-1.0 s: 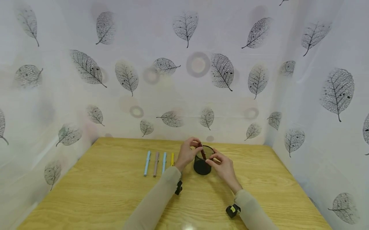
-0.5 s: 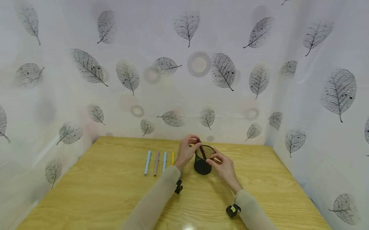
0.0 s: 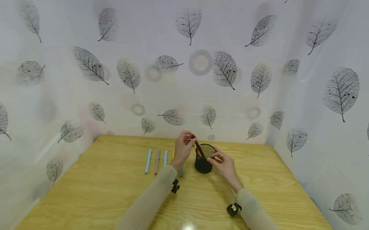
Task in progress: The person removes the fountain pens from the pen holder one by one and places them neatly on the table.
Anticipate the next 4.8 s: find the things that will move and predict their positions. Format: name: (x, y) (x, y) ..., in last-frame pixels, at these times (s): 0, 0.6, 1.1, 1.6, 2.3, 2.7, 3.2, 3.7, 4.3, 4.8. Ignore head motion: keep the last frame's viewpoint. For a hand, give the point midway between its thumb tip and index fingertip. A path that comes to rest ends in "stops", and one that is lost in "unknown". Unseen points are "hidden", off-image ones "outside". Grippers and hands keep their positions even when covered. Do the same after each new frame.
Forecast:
dark red fountain pen: (199, 148) (196, 145) (193, 143) (187, 145) (178, 147) (172, 146) (164, 145) (158, 147) (151, 151) (147, 154)
left hand: (195, 137) (192, 135) (186, 132) (183, 133) (176, 135) (170, 134) (164, 133) (158, 135) (152, 139) (149, 142)

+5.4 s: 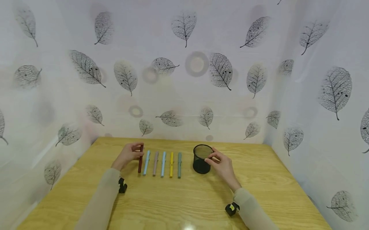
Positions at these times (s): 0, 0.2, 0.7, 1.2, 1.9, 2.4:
left hand: (143, 148) (142, 148) (142, 153) stops

